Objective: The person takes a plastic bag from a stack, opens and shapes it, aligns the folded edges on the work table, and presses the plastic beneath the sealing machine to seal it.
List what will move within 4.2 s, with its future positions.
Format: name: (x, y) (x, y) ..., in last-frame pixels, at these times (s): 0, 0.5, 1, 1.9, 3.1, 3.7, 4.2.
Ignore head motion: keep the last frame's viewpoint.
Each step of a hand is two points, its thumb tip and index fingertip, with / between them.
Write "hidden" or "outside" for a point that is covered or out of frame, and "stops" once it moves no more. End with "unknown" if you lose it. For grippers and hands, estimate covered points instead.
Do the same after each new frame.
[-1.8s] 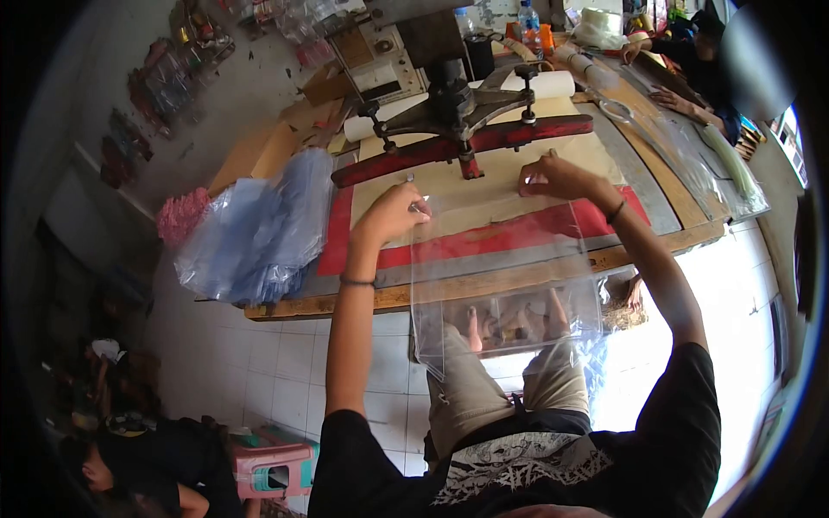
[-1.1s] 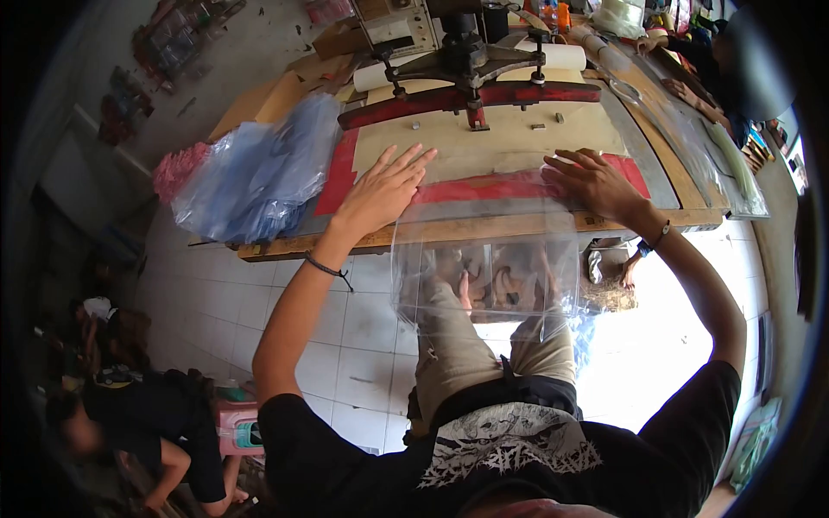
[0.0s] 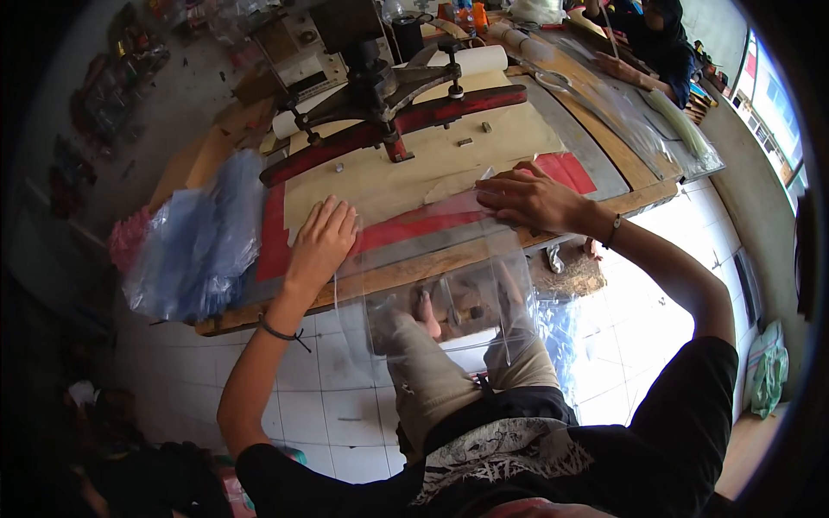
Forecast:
clear plastic bag: (431, 277) (435, 281) (427, 286) (425, 271) (418, 255) (407, 254) (422, 273)
left hand: (352, 227)/(349, 210) (351, 237)/(351, 212) (352, 220)/(340, 236) (365, 219)/(372, 193) (367, 218)/(374, 181) unknown
right hand: (500, 219)/(483, 198) (500, 220)/(483, 199) (496, 216)/(484, 203) (460, 196)/(448, 174) (455, 215)/(453, 165) (448, 219)/(447, 166) (412, 240)/(406, 182)

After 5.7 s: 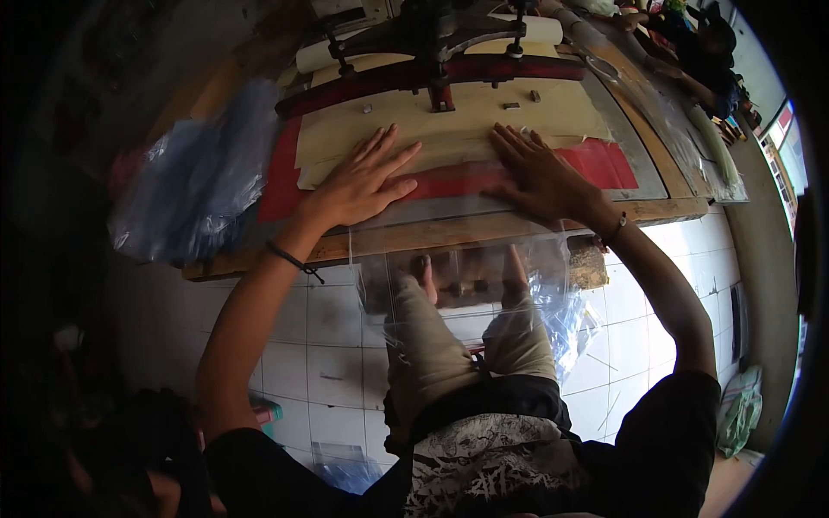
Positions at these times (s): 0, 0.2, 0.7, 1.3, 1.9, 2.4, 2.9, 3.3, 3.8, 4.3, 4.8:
clear plastic bag: (459, 243) (458, 242) (456, 246) (445, 239) (453, 219) (455, 222) (447, 218) (446, 222) (451, 215) (463, 208) (466, 215)
left hand: (409, 181)/(416, 142) (402, 169)/(407, 138) (391, 166)/(352, 132) (378, 159)/(362, 133) (380, 158)/(366, 130) (371, 163)/(359, 156) (377, 144)/(362, 156) (361, 175)/(360, 163) (368, 174)/(377, 174) (367, 168)/(369, 165) (373, 180)/(376, 172)
right hand: (493, 189)/(502, 130) (493, 189)/(502, 134) (510, 183)/(515, 135) (502, 154)/(512, 142) (496, 150)/(499, 120) (510, 149)/(505, 125) (503, 153)/(505, 133) (514, 158)/(520, 137) (525, 170)/(506, 141) (521, 153)/(512, 137) (522, 160)/(502, 144)

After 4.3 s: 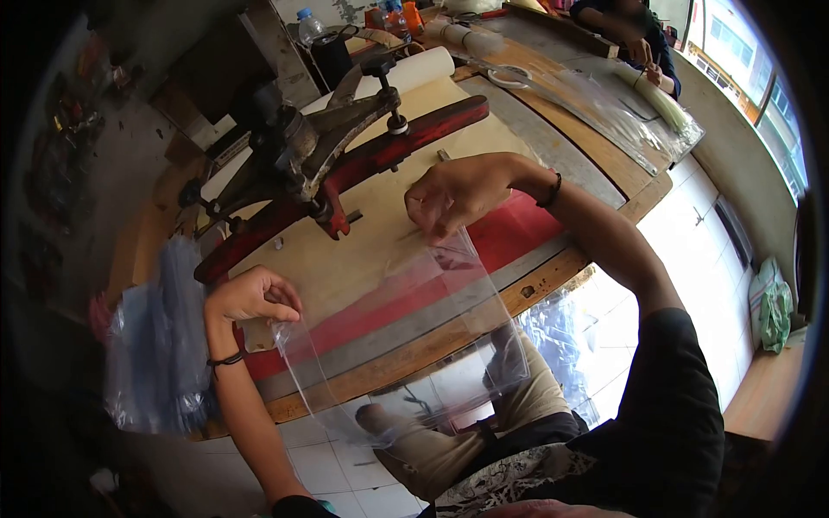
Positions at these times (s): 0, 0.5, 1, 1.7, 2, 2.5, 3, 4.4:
clear plastic bag: (402, 330) (407, 337) (403, 335) (400, 350) (397, 348) (384, 350) (379, 347) (403, 348)
left hand: (295, 319)/(298, 311) (305, 330)/(307, 316) (304, 315)/(300, 302) (313, 326)/(311, 320) (317, 324)/(316, 318) (335, 325)/(329, 321) (312, 313)/(313, 308) (292, 319)/(297, 304)
right hand: (440, 252)/(427, 230) (444, 260)/(419, 242) (434, 236)/(420, 222) (440, 250)/(429, 235) (429, 249)/(426, 239) (415, 271)/(402, 252) (413, 245)/(405, 229) (426, 240)/(414, 215)

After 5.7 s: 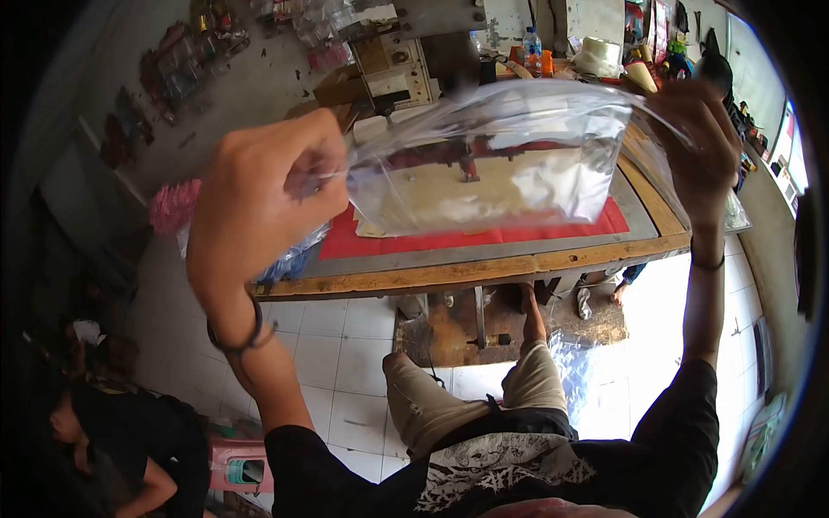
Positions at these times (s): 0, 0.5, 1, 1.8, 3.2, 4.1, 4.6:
clear plastic bag: (490, 155) (517, 212) (488, 262) (536, 287) (608, 194) (560, 186) (517, 191)
left hand: (332, 187)/(320, 172) (401, 263)/(414, 272) (448, 362)/(449, 349) (478, 356)/(487, 335) (554, 188)/(554, 163) (507, 200)/(505, 179) (448, 194)/(464, 186)
right hand: (643, 111)/(649, 97) (647, 205)/(665, 213) (571, 328)/(582, 312) (609, 353)/(614, 344) (653, 214)/(667, 201) (614, 177)/(620, 159) (572, 166)/(565, 154)

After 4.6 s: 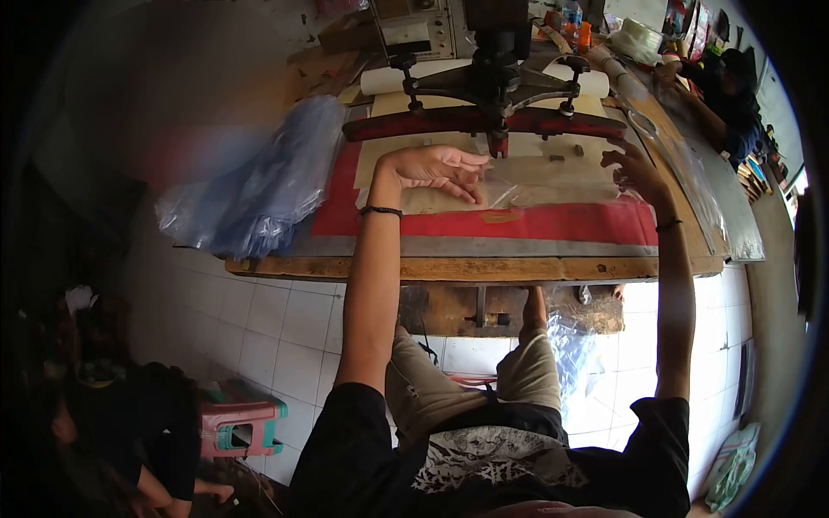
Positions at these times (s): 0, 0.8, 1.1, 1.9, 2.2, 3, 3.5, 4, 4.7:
clear plastic bag: (551, 179) (520, 168) (523, 167) (520, 164) (522, 165) (513, 161) stops
left hand: (474, 175)/(490, 163) (461, 147)/(454, 143) (456, 139)/(450, 139) (470, 170)/(461, 135) (466, 161)/(462, 134) (471, 158)/(464, 137) (472, 154)/(457, 134) (473, 156)/(454, 130) (485, 170)/(460, 142)
right hand: (613, 160)/(605, 143) (584, 158)/(587, 137) (590, 173)/(590, 140) (584, 175)/(583, 142) (582, 171)/(580, 142) (569, 159)/(565, 131) (560, 163)/(566, 136) (564, 177)/(565, 148) (559, 173)/(560, 151)

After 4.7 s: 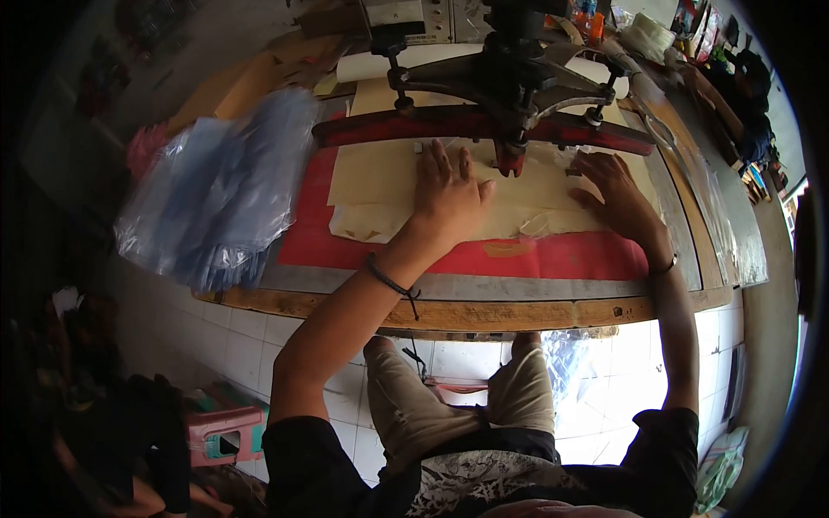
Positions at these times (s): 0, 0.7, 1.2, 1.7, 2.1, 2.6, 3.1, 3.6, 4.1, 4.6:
left hand: (489, 185)/(458, 147) (504, 189)/(484, 151) (509, 189)/(510, 152) (512, 186)/(523, 153) (518, 186)/(516, 152) (477, 176)/(448, 159) (441, 183)/(445, 152) (440, 183)/(445, 151) (411, 177)/(421, 151) (414, 184)/(427, 147)
right hand: (577, 193)/(578, 164) (569, 198)/(567, 161) (549, 203)/(544, 157) (550, 201)/(546, 155) (552, 198)/(550, 157) (569, 183)/(577, 169) (591, 194)/(599, 158) (602, 193)/(593, 165) (585, 196)/(592, 165) (590, 197)/(593, 161)

